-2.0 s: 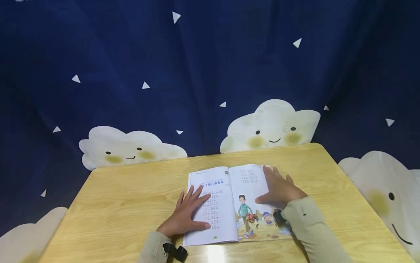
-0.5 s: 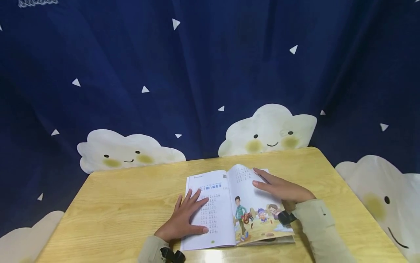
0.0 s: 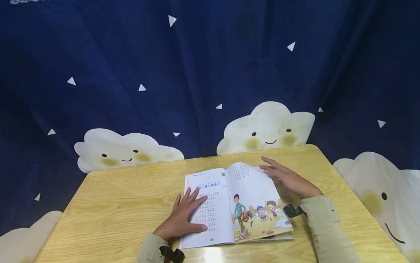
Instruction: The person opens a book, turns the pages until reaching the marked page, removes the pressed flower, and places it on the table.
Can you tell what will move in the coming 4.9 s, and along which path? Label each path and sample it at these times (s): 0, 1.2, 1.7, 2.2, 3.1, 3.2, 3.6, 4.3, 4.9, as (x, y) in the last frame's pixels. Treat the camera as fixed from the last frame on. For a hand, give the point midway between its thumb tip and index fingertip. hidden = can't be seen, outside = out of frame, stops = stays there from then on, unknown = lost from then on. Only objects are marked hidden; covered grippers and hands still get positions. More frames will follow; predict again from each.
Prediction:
right hand: (265, 164) (250, 179) (233, 197) (227, 204) (221, 208) (220, 209) (220, 209) (232, 195) (252, 183)

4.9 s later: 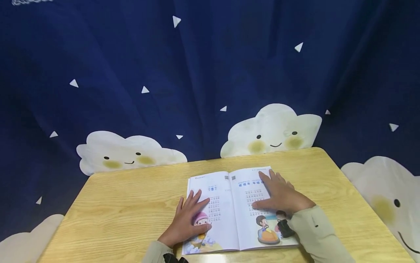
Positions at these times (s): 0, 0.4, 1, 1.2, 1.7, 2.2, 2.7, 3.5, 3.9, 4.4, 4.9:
right hand: (257, 187) (261, 185) (264, 180) (265, 179) (266, 179) (269, 172) (272, 168) (249, 192) (236, 202) (228, 210) (224, 214)

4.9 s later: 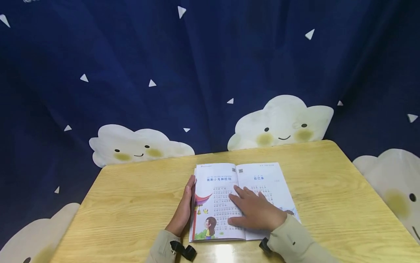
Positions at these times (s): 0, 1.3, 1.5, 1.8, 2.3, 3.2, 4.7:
left hand: (194, 180) (217, 202) stops
right hand: (230, 207) (235, 199) (244, 190) (256, 183) (264, 175) (267, 173) (270, 172)

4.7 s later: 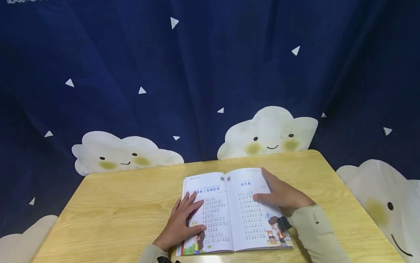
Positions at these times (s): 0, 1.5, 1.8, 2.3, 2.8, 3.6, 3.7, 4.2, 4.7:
left hand: (207, 213) (207, 214) (207, 214) (207, 214) (207, 213) (207, 213) (207, 212) (206, 210) (193, 195)
right hand: (259, 180) (263, 177) (266, 172) (267, 170) (267, 172) (242, 195) (237, 199) (226, 206) (222, 209)

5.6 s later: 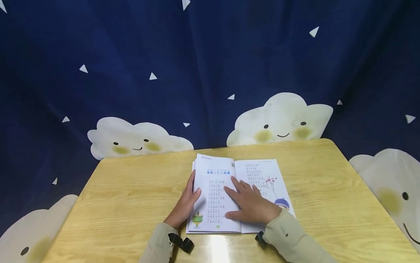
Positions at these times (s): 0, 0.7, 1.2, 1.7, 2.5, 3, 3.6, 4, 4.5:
pressed pink flower sprig: (270, 183) (270, 183) (270, 183) (270, 183) (270, 182) (270, 182) (271, 180) (293, 178) (311, 184)
left hand: (199, 179) (209, 187) (218, 199) (219, 200) unknown
right hand: (227, 200) (226, 200) (226, 199) (231, 192) (278, 194) (278, 193) (280, 190) (301, 191) (318, 197)

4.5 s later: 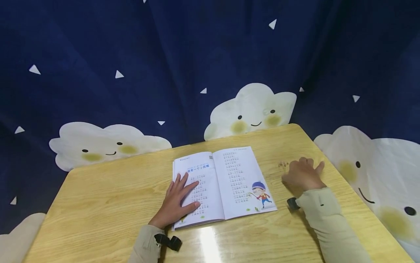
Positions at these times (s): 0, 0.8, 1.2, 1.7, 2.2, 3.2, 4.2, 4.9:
children's book with yellow cover: (219, 185) (219, 185) (219, 185) (219, 185) (217, 184) (224, 179) (230, 176) (243, 177)

